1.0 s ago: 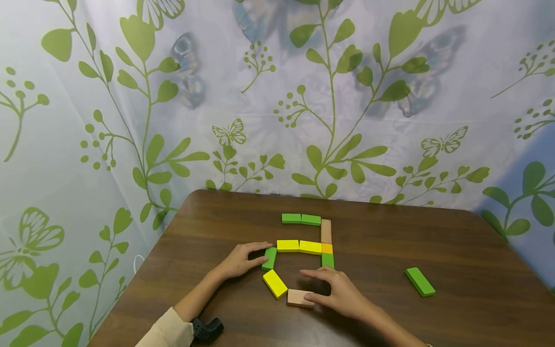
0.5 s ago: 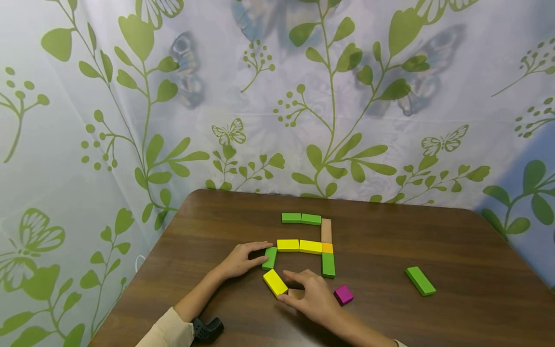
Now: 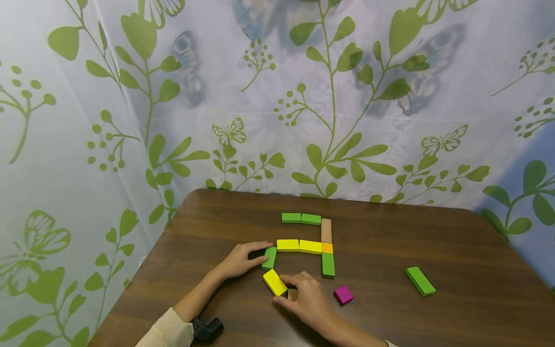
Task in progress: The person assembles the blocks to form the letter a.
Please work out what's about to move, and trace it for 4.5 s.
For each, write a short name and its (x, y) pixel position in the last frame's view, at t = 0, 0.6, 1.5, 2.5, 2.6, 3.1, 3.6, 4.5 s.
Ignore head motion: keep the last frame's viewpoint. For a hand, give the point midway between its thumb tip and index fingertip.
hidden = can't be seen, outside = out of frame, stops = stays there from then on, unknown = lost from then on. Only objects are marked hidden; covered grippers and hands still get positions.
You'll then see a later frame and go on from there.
yellow rectangular block: (275, 283) (277, 288) (286, 271) (282, 277) stops
left hand: (273, 252) (274, 257) (281, 242) (277, 247) (277, 247) unknown
right hand: (280, 289) (285, 295) (295, 275) (309, 288) (309, 288) (312, 286) (311, 286) (324, 279)

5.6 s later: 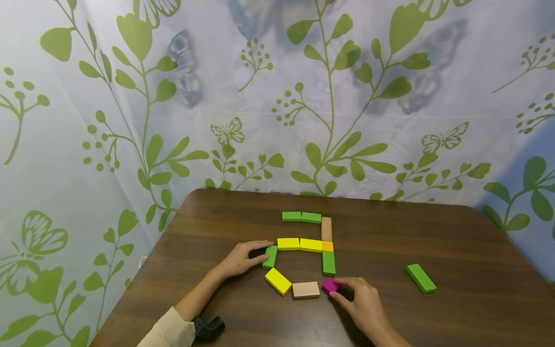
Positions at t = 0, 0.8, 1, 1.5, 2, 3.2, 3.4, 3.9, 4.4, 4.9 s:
green rectangular block: (421, 278) (421, 278) (421, 278) (421, 278) (421, 278) (421, 278) (421, 278) (420, 277) (410, 277) (362, 283)
right hand: (337, 289) (334, 289) (333, 288) (333, 286) (333, 286) (403, 262) (418, 265) (425, 275) (412, 276) (364, 283)

